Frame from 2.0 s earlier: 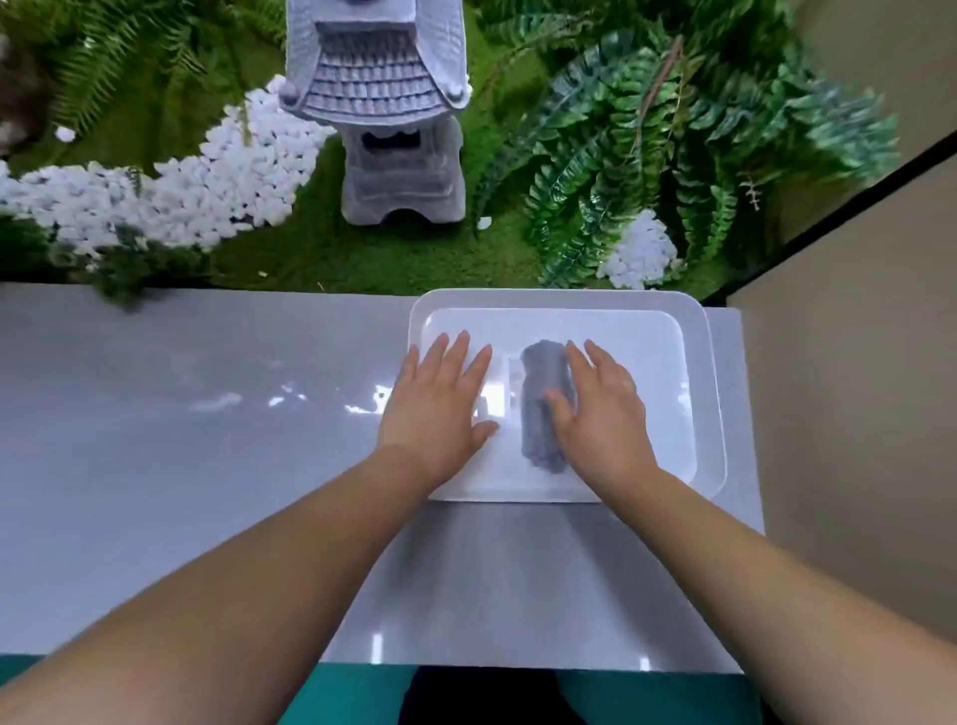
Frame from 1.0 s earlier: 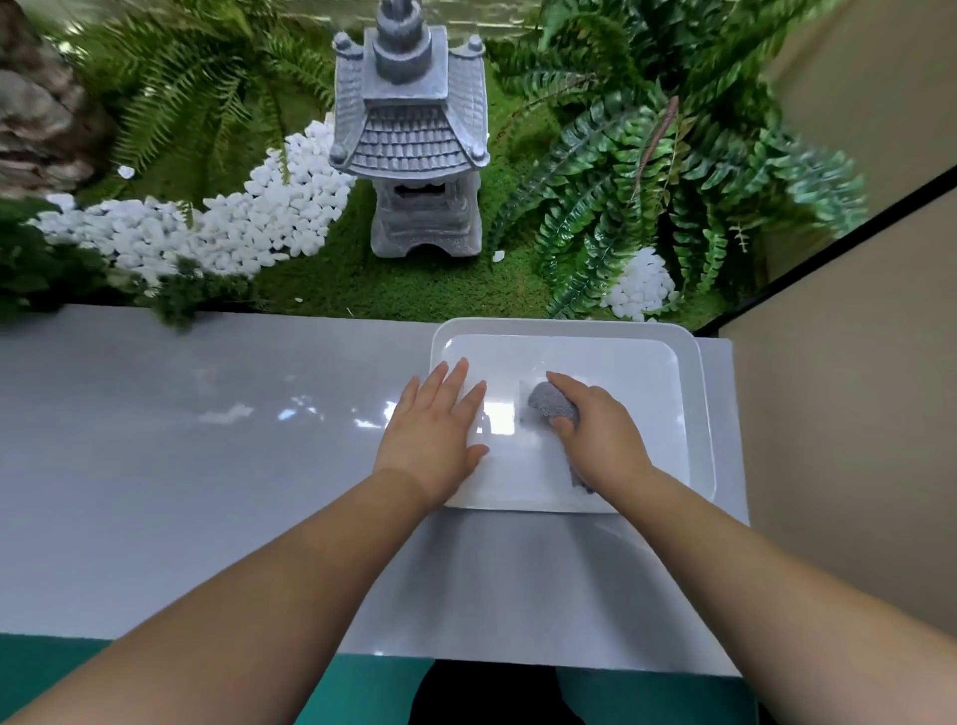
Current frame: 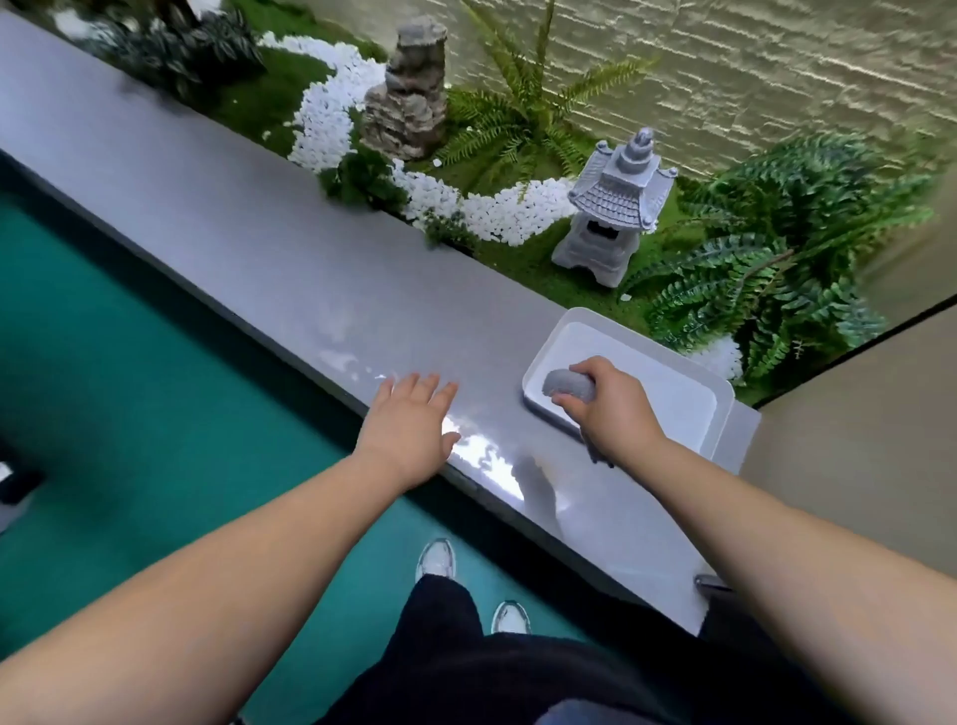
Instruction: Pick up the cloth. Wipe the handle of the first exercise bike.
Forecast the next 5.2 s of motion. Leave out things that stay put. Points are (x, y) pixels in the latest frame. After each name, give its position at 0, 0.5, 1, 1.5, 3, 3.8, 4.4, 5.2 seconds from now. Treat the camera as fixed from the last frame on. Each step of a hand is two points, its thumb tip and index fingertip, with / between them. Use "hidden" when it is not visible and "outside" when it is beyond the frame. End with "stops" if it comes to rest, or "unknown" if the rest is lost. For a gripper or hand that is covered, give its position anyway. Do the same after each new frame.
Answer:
gray cloth: (573, 387) (486, 487) outside outside hidden hidden hidden hidden
left hand: (458, 426)/(453, 370) (354, 564)/(339, 493) outside/(183, 713) outside unknown
right hand: (558, 394)/(573, 372) (467, 492)/(481, 464) outside/(346, 704) outside unknown

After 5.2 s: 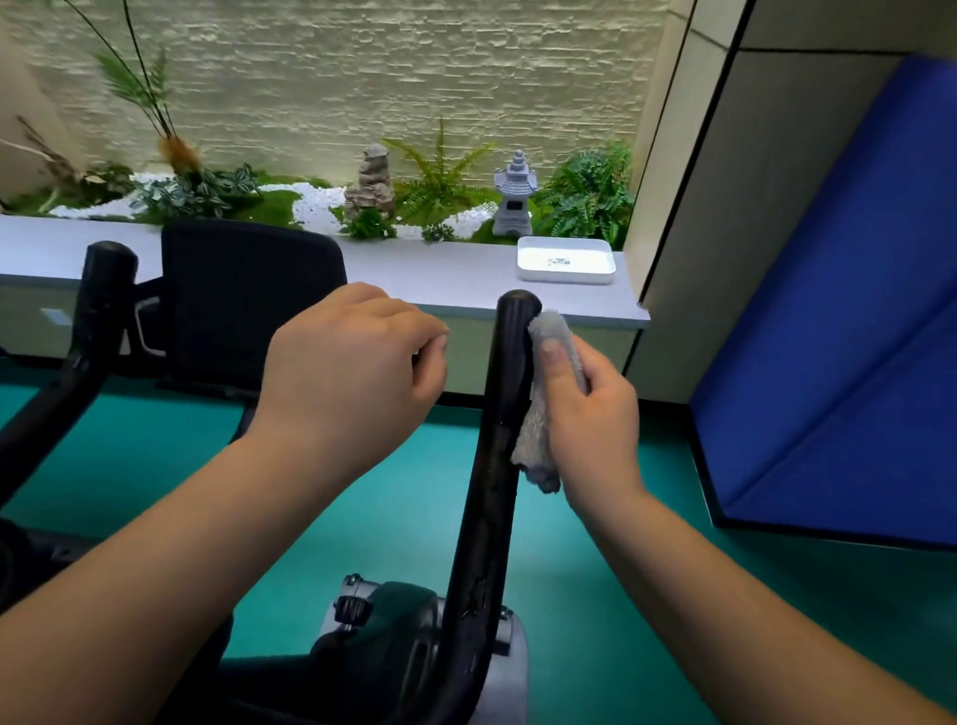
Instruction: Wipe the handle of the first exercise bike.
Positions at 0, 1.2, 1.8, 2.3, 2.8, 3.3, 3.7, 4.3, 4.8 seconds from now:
gray cloth: (541, 401) (539, 389) (554, 418) (504, 321) (475, 316) (473, 331) (539, 308) (547, 391) (547, 434)
left hand: (435, 332)/(436, 346) (441, 388)/(409, 326) (440, 386)/(417, 323) (440, 380)/(419, 318) (441, 375)/(417, 316) (444, 372)/(420, 314) (446, 370)/(420, 318) (448, 371)/(425, 325) (433, 390)/(425, 311)
right hand: (544, 337)/(528, 338) (547, 324)/(524, 332) (537, 360)/(534, 350) (483, 333)/(486, 289) (447, 332)/(462, 313) (450, 336)/(474, 321) (481, 262)/(475, 259) (550, 319)/(515, 333) (530, 391)/(539, 351)

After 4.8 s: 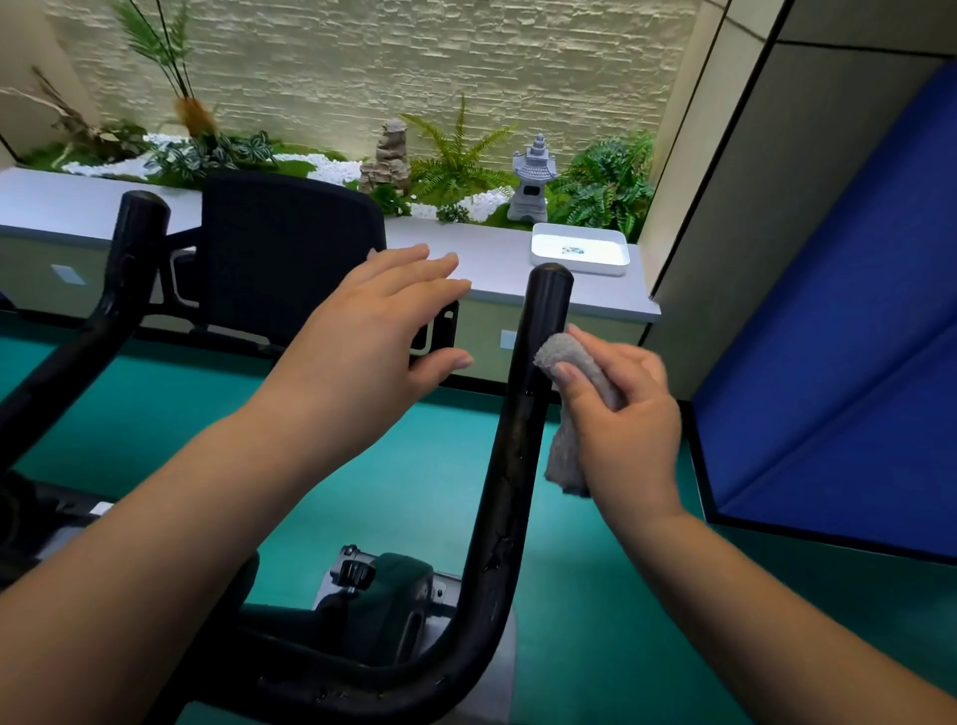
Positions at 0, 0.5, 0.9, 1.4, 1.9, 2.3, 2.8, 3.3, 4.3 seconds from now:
gray cloth: (571, 407) (551, 397) (554, 415) (558, 426) (545, 468) (546, 459) (523, 405) (467, 442) (472, 449)
left hand: (464, 356)/(460, 278) (450, 361)/(458, 275) (445, 370)/(458, 277) (438, 372)/(457, 279) (439, 365)/(459, 273) (439, 364)/(458, 273) (442, 364)/(461, 273) (410, 368)/(435, 275) (412, 372)/(438, 284)
right hand: (557, 364)/(568, 326) (517, 379)/(524, 344) (513, 398)/(517, 364) (513, 404)/(522, 372) (563, 401)/(520, 410) (561, 384)/(514, 412) (494, 411)/(499, 381) (469, 436)/(486, 432) (448, 478)/(466, 458)

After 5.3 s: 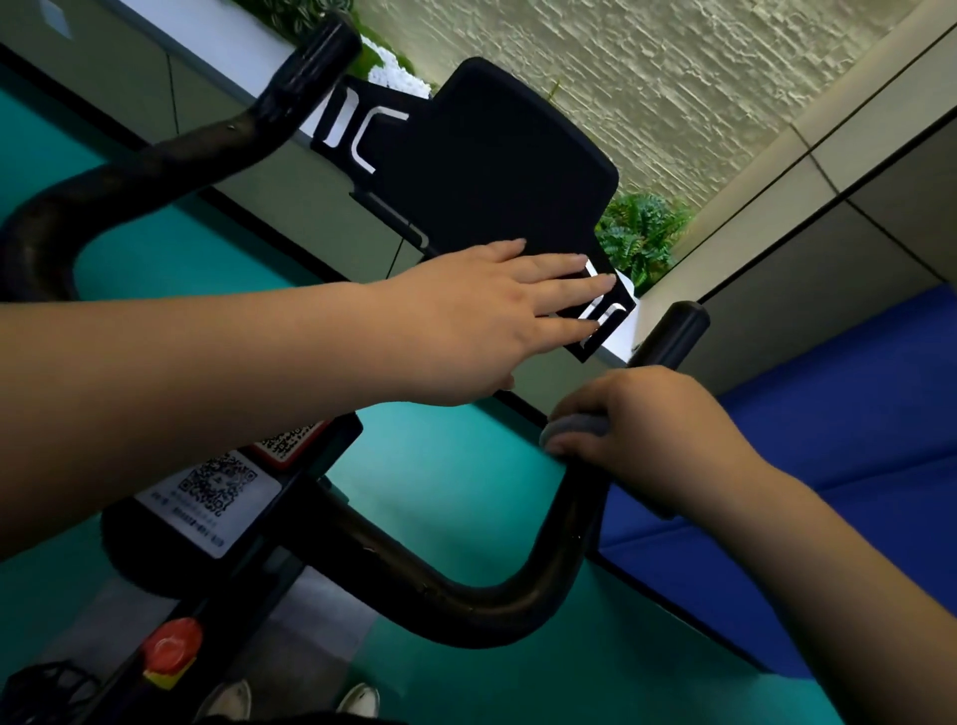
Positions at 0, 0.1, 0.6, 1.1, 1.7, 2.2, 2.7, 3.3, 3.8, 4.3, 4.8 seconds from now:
gray cloth: (577, 428) (586, 403) (604, 406) (622, 501) (619, 493) (609, 546) (573, 601) (553, 571) (519, 618) (588, 570) (564, 483)
left hand: (523, 377)/(605, 311) (519, 379)/(599, 312) (514, 382)/(587, 311) (504, 420)/(564, 347) (469, 426)/(522, 385) (391, 350)/(444, 316) (365, 351)/(416, 322) (350, 366)/(402, 343) (354, 374)/(399, 343) (349, 364)/(404, 343) (356, 401)/(380, 383)
right hand: (549, 429)/(550, 422) (556, 406)/(559, 399) (572, 409)/(567, 395) (599, 481)/(605, 432) (602, 463)/(612, 421) (583, 507)/(592, 465) (574, 551)/(598, 508) (614, 522)/(575, 498) (574, 532)/(518, 539) (581, 521)/(600, 490) (538, 498)/(529, 457)

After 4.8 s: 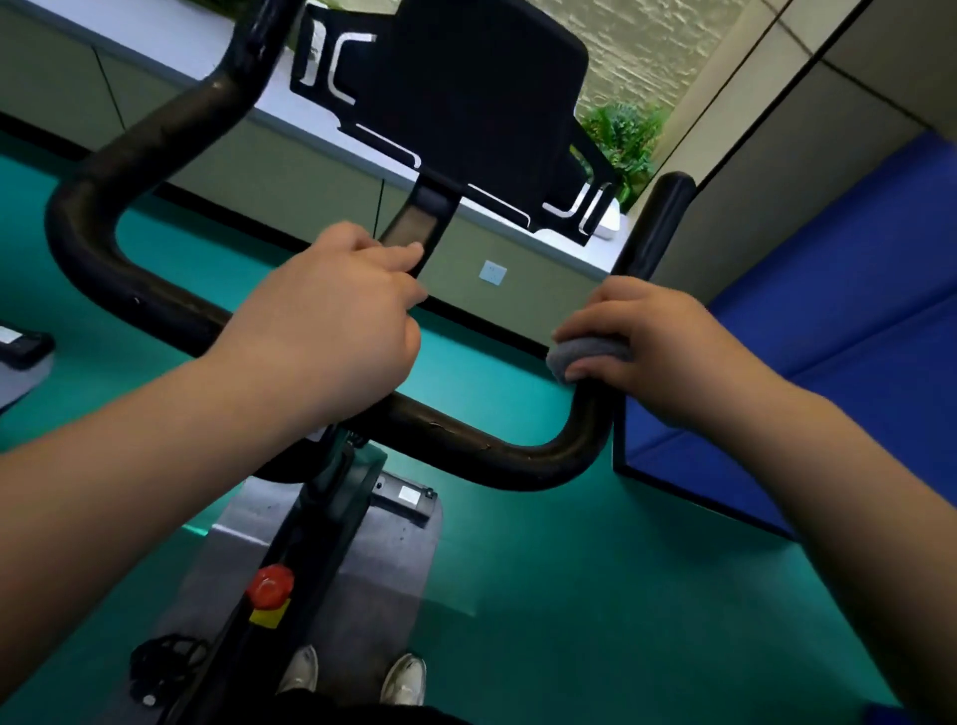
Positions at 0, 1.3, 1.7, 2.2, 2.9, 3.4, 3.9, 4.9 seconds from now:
gray cloth: (589, 353) (566, 375) (627, 397) (541, 476) (549, 455) (525, 417) (541, 417) (507, 556)
left hand: (398, 306)/(410, 300) (393, 324)/(421, 324) (393, 332)/(421, 335) (392, 331)/(418, 329) (383, 337)/(398, 320) (380, 343)/(399, 328) (383, 342)/(403, 332) (370, 343)/(390, 329)
right hand: (568, 370)/(554, 338) (547, 388)/(542, 383) (600, 386)/(602, 350) (511, 459)/(540, 410) (522, 439)/(541, 397) (497, 425)/(491, 424) (496, 420)/(498, 422) (521, 508)/(548, 504)

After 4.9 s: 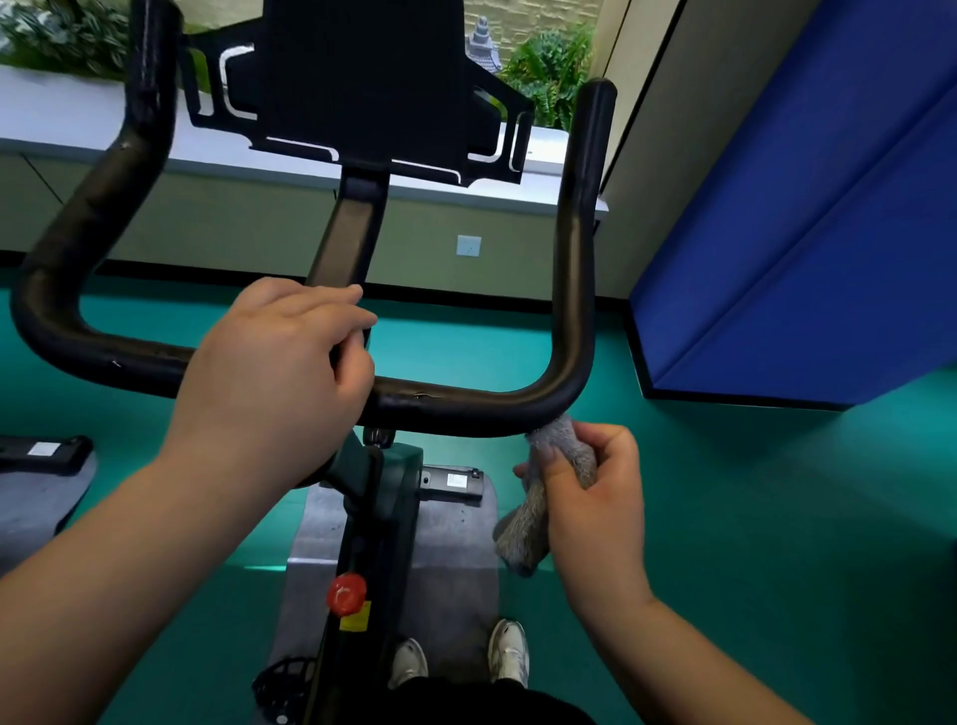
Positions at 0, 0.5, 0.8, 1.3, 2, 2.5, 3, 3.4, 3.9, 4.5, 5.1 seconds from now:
gray cloth: (538, 493) (502, 502) (514, 495) (524, 403) (423, 400) (463, 372) (513, 399) (435, 371) (415, 426) (479, 526) (376, 510)
left hand: (346, 336)/(363, 319) (342, 335)/(363, 318) (341, 335)/(361, 319) (338, 334)/(357, 317) (306, 349)/(332, 312) (305, 349)/(334, 313) (303, 351)/(332, 312) (302, 350)/(333, 311) (296, 350)/(328, 311) stops
right hand: (539, 446)/(562, 435) (500, 441)/(526, 436) (515, 424)/(531, 417) (493, 406)/(498, 371) (401, 412)/(398, 379) (420, 362)/(426, 364) (414, 361)/(439, 379) (390, 387)/(405, 376) (394, 423)/(405, 396) (455, 459)/(467, 442) (348, 441)/(358, 427)

